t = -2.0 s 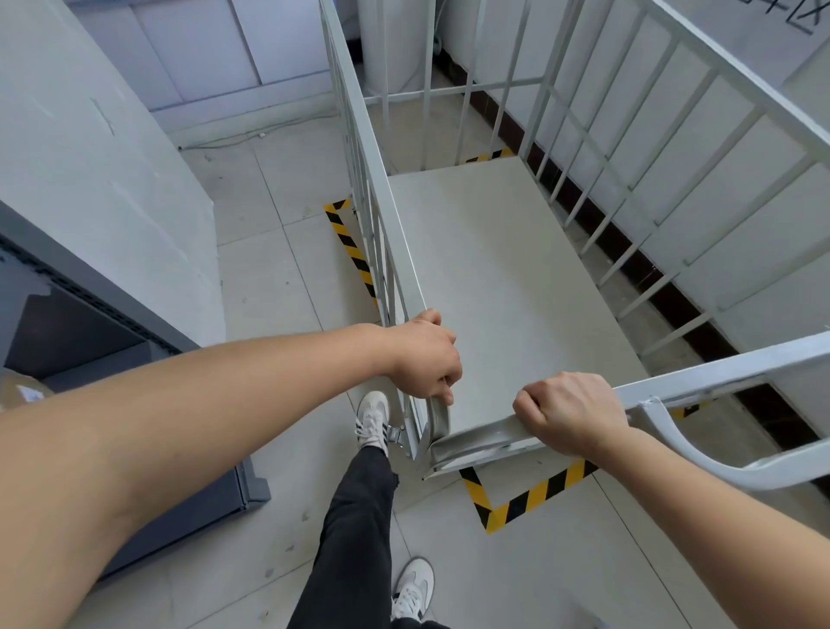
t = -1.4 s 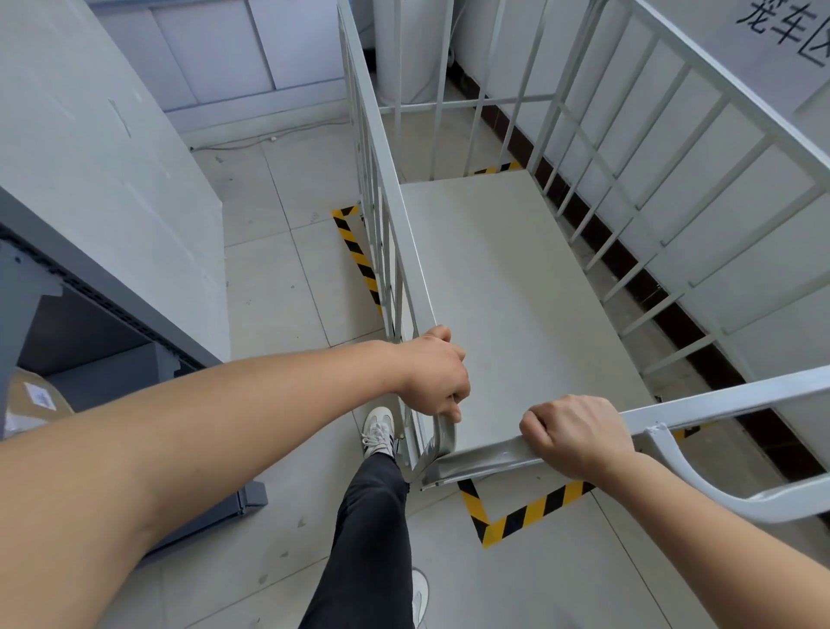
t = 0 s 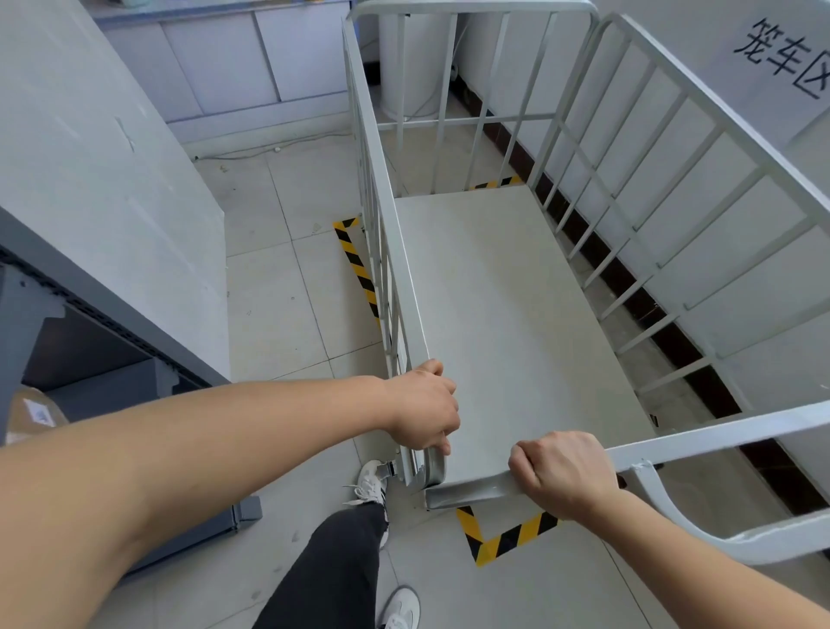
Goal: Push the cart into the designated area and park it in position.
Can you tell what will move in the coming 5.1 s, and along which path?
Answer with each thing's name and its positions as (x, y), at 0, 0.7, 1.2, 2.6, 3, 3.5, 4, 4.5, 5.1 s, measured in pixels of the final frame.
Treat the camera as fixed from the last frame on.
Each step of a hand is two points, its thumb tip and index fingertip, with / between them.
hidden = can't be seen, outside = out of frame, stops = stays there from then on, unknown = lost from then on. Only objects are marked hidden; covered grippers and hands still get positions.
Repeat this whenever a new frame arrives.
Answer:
white metal cage cart: (519, 298) (529, 312) (513, 292) (516, 312) (514, 302) (513, 302) (556, 318) (603, 335) (624, 321)
left hand: (456, 444)/(431, 431) (455, 446)/(431, 432) (459, 440)/(434, 428) (463, 435)/(439, 423) (462, 434)/(436, 423) (462, 435)/(438, 423) (454, 427)/(439, 427) (594, 436)/(553, 454) (625, 456)/(560, 432)
right hand: (520, 445)/(547, 462) (520, 446)/(549, 465) (526, 447)/(560, 466) (525, 434)/(559, 461) (522, 433)/(556, 459) (525, 433)/(554, 459) (521, 426)/(552, 455) (638, 427)/(634, 427) (693, 437)/(695, 424)

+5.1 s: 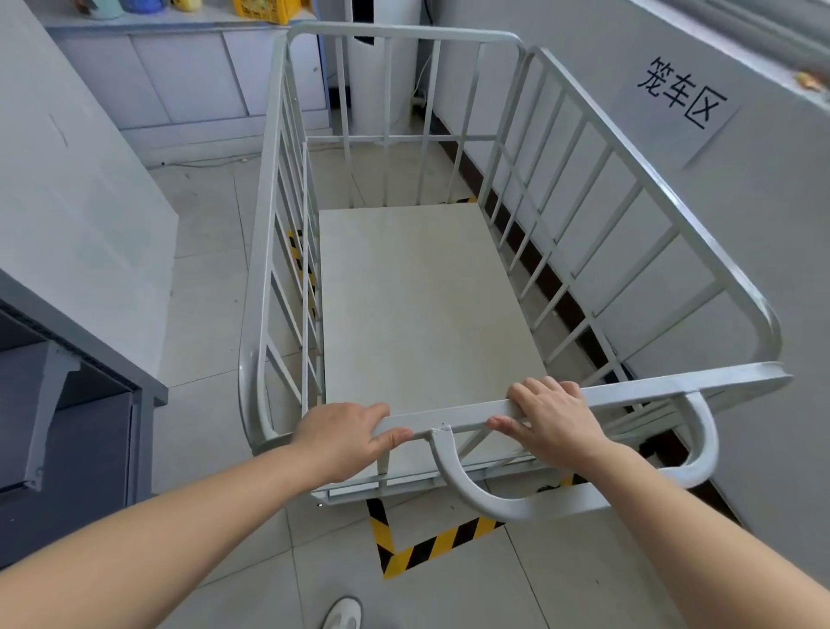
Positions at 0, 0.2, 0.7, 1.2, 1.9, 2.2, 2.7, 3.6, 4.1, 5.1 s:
white metal cage cart: (441, 305) (437, 302) (446, 310) (499, 333) (502, 329) (499, 329) (505, 335) (605, 345) (607, 339) (676, 338)
left hand: (411, 430)/(384, 414) (409, 430)/(379, 419) (413, 431)/(386, 408) (414, 425)/(378, 420) (402, 417)/(372, 424) (406, 418)/(375, 430) (488, 435)/(483, 415) (591, 508)/(514, 514) (595, 500)/(507, 488) (695, 505)/(627, 526)
right hand: (488, 415)/(514, 410) (487, 415)/(514, 409) (489, 416)/(516, 410) (561, 406)/(561, 392) (555, 398)/(558, 388) (561, 403)/(556, 373) (586, 444)/(579, 393) (637, 485)/(650, 480) (636, 491)/(644, 473) (725, 495)/(715, 464)

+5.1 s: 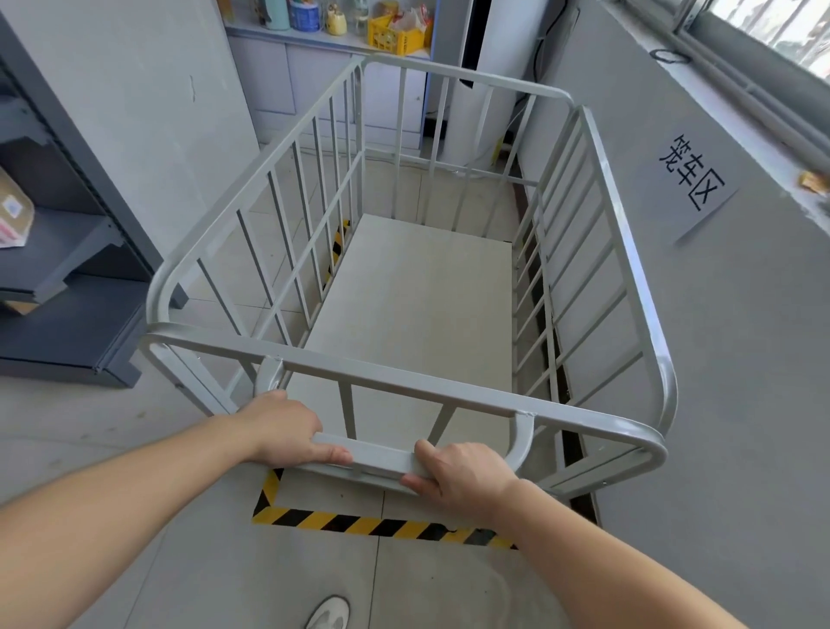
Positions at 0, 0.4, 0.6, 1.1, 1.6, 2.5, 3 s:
white metal cage cart: (415, 314) (453, 328) (464, 330) (483, 333) (494, 338) (507, 348) (518, 345)
left hand: (355, 458)/(298, 452) (425, 476)/(360, 473) (441, 476)/(374, 477) (481, 485)/(407, 489) (487, 487)/(407, 488) (406, 468)/(403, 466) (447, 432)/(440, 413)
right hand: (402, 475)/(432, 460) (470, 489)/(492, 470) (485, 489)/(503, 469) (540, 511)/(538, 477) (542, 509)/(546, 481) (545, 493)/(551, 481) (569, 460)/(576, 452)

